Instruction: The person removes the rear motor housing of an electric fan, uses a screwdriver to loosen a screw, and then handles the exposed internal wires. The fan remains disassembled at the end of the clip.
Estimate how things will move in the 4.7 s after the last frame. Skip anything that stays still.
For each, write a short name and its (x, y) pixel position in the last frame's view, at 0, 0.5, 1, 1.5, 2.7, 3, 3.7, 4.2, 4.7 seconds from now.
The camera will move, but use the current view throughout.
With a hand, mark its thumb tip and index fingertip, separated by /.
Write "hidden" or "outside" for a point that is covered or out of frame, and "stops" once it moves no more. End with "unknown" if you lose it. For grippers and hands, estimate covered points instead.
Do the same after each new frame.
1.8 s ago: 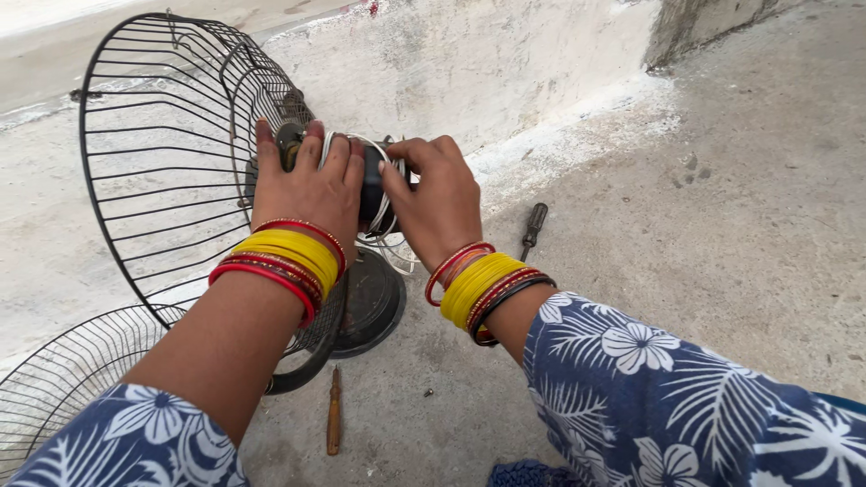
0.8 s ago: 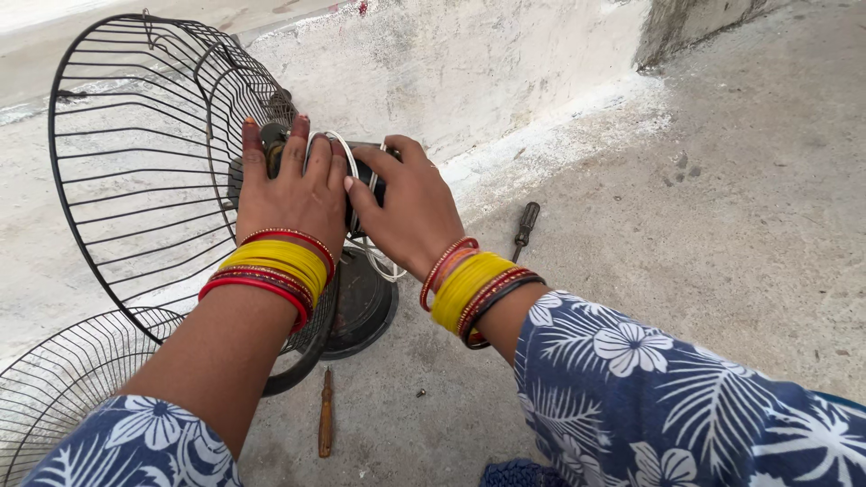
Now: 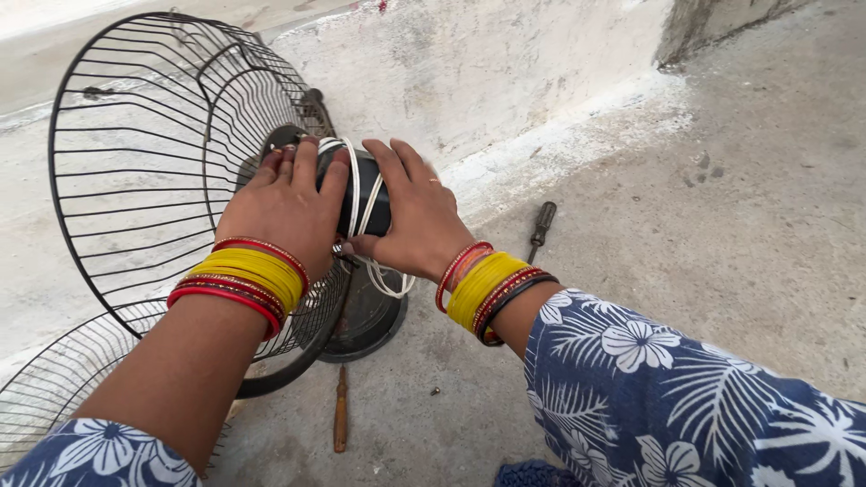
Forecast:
black table fan: (264, 183) (247, 183) (253, 194) (225, 200) (225, 208) (217, 210) (220, 210) (221, 212) (214, 214)
white power cord: (359, 196) (302, 230) (281, 235) (248, 213) (244, 233) (249, 245) (244, 263) (244, 272) (246, 289)
left hand: (334, 240)/(336, 148) (266, 256)/(304, 177) (246, 247)/(266, 190) (225, 222)/(214, 182) (246, 279)/(227, 236) (253, 282)/(230, 250) (251, 286)/(208, 232) (251, 287)/(218, 274) (239, 289)/(206, 282)
right hand: (348, 249)/(370, 137) (289, 306)/(329, 182) (291, 315)/(295, 171) (230, 321)/(258, 180) (273, 277)/(249, 193) (271, 282)/(246, 200) (278, 274)/(250, 230) (276, 274)/(249, 247) (269, 270)/(253, 261)

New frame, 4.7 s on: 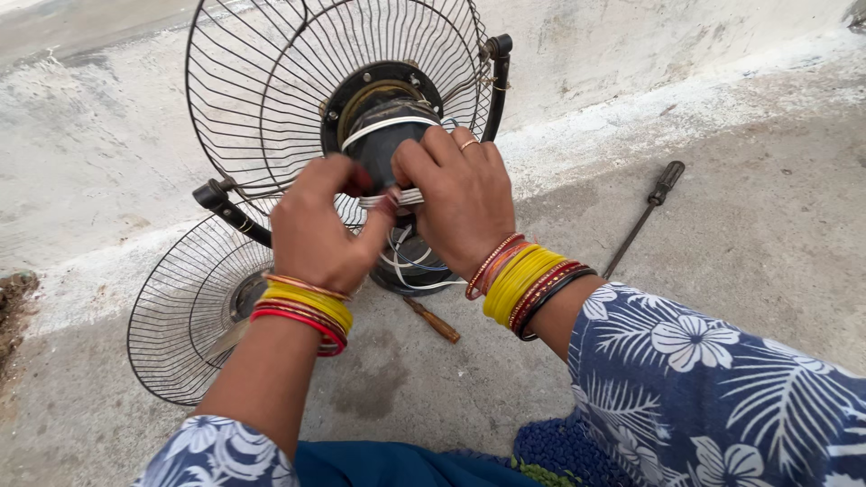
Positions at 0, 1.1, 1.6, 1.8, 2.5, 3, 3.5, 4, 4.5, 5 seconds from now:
white power cord: (395, 199) (407, 195) (395, 197) (394, 199) (395, 205) (376, 210) (471, 211) (464, 202) (392, 275) (376, 216)
left hand: (390, 198)/(362, 187) (399, 202)/(364, 142) (408, 215)/(387, 143) (407, 213)/(373, 155) (389, 225)/(375, 192) (390, 217)/(320, 128) (347, 222)/(297, 151) (343, 227)/(285, 162) (344, 219)/(338, 186) (368, 229)/(341, 140)
right hand: (413, 186)/(405, 172) (404, 200)/(406, 117) (419, 201)/(406, 152) (420, 205)/(406, 160) (419, 209)/(407, 180) (392, 212)/(361, 157) (350, 230)/(327, 193) (329, 221)/(306, 170) (350, 222)/(316, 185) (377, 231)/(352, 142)

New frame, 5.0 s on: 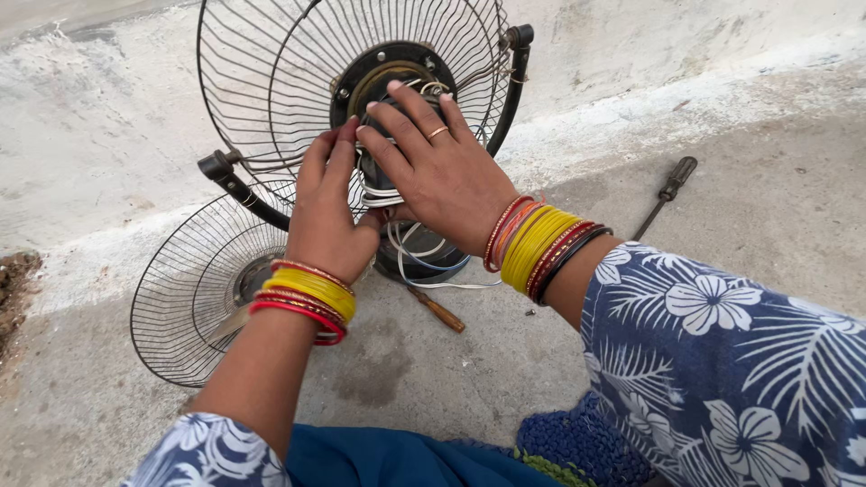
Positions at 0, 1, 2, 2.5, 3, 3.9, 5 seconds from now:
white power cord: (384, 200) (381, 192) (404, 233) (395, 240) (415, 257) (413, 251) (433, 239)
left hand: (375, 213)/(350, 122) (365, 200)/(357, 173) (386, 176)/(375, 177) (367, 232)/(337, 164) (392, 196)/(398, 88) (376, 240)/(358, 196) (395, 152)/(354, 109)
right hand: (384, 215)/(361, 125) (388, 175)/(381, 163) (399, 187)/(405, 149) (408, 195)/(402, 146) (422, 188)/(401, 147) (412, 187)/(403, 147) (401, 194)/(426, 77)

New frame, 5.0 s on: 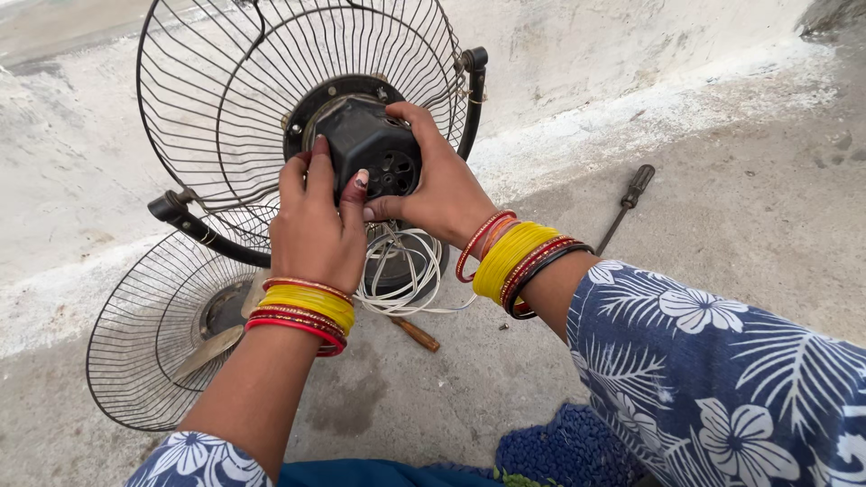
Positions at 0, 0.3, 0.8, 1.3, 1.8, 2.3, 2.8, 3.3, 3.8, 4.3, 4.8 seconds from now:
black table fan: (341, 135) (343, 133) (345, 128) (347, 122) (356, 129) (354, 132) (348, 134) (352, 129) (354, 137) (362, 142) (351, 138)
white power cord: (401, 265) (401, 265) (401, 265) (382, 277) (415, 277) (412, 283) (424, 283) (424, 282) (410, 287) (383, 272) (400, 265)
left hand: (360, 178)/(318, 137) (383, 183)/(320, 113) (381, 191)/(407, 118) (397, 188)/(385, 83) (396, 188)/(376, 92) (395, 188)/(356, 88) (386, 238)/(309, 143) (359, 214)/(342, 192) (319, 209)/(307, 229) (193, 263)/(202, 249) (355, 215)/(352, 202)
right hand: (367, 218)/(387, 105) (382, 208)/(410, 111) (376, 217)/(399, 163) (344, 255)/(387, 196) (416, 263)/(423, 253) (411, 216)/(417, 182) (391, 171)/(346, 122) (390, 169)/(353, 120) (393, 173)/(352, 123) (401, 184)/(366, 120) (398, 178)/(359, 114)

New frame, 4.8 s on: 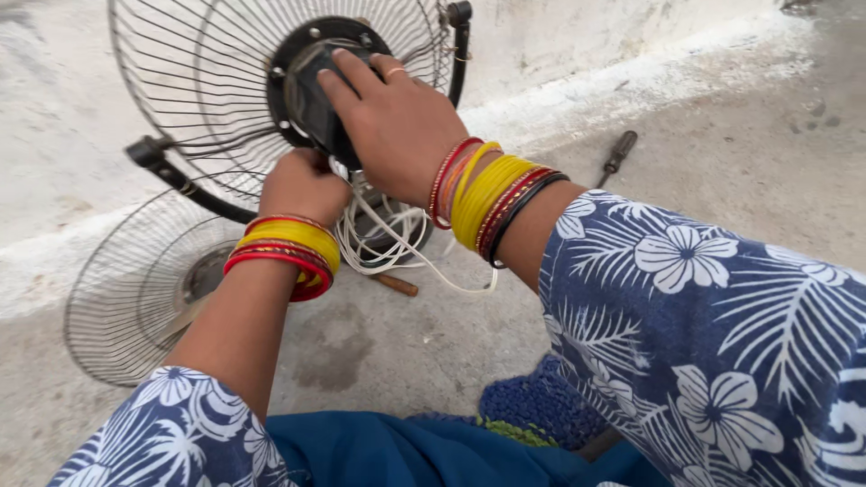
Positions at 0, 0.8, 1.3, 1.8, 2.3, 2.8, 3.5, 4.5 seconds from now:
white power cord: (379, 237) (399, 280) (377, 295) (368, 291) (370, 280) (372, 287) (385, 302) (385, 304)
left hand: (331, 183)/(328, 171) (364, 189)/(363, 183) (331, 238)/(334, 252) (307, 284)/(296, 275) (250, 122)/(288, 139) (251, 263)/(255, 268) (389, 193)/(379, 172) (372, 204)/(385, 214)
right hand: (374, 141)/(330, 68) (365, 161)/(326, 72) (373, 131)/(329, 72) (372, 130)/(327, 70) (373, 132)/(328, 70) (372, 148)/(331, 66) (367, 153)/(315, 59) (364, 127)/(322, 66)

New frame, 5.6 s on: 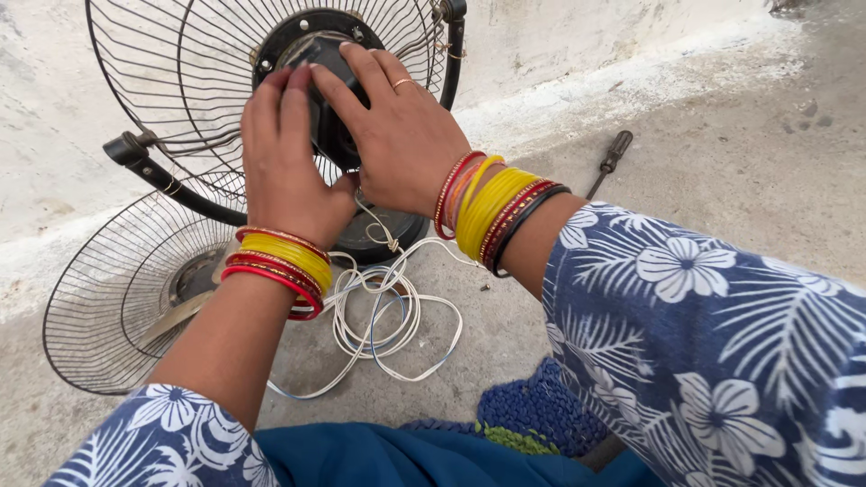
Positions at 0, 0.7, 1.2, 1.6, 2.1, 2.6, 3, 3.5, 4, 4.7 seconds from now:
black table fan: (311, 92) (304, 81) (304, 79) (304, 81) (305, 84) (305, 87) (317, 121) stops
left hand: (349, 173)/(303, 72) (348, 125)/(319, 38) (349, 123)/(319, 34) (347, 122)/(319, 36) (350, 137)/(274, 54) (357, 148)/(269, 59) (384, 207)/(341, 133) (436, 283)/(428, 220) (469, 309)/(473, 254) (477, 325)/(459, 275)
right hand: (359, 170)/(320, 61) (357, 112)/(368, 40) (365, 115)/(373, 39) (372, 131)/(381, 34) (379, 157)/(401, 43) (380, 174)/(407, 63) (399, 183)/(428, 97) (437, 253)/(442, 187) (478, 289)/(483, 241) (474, 307)/(484, 271)

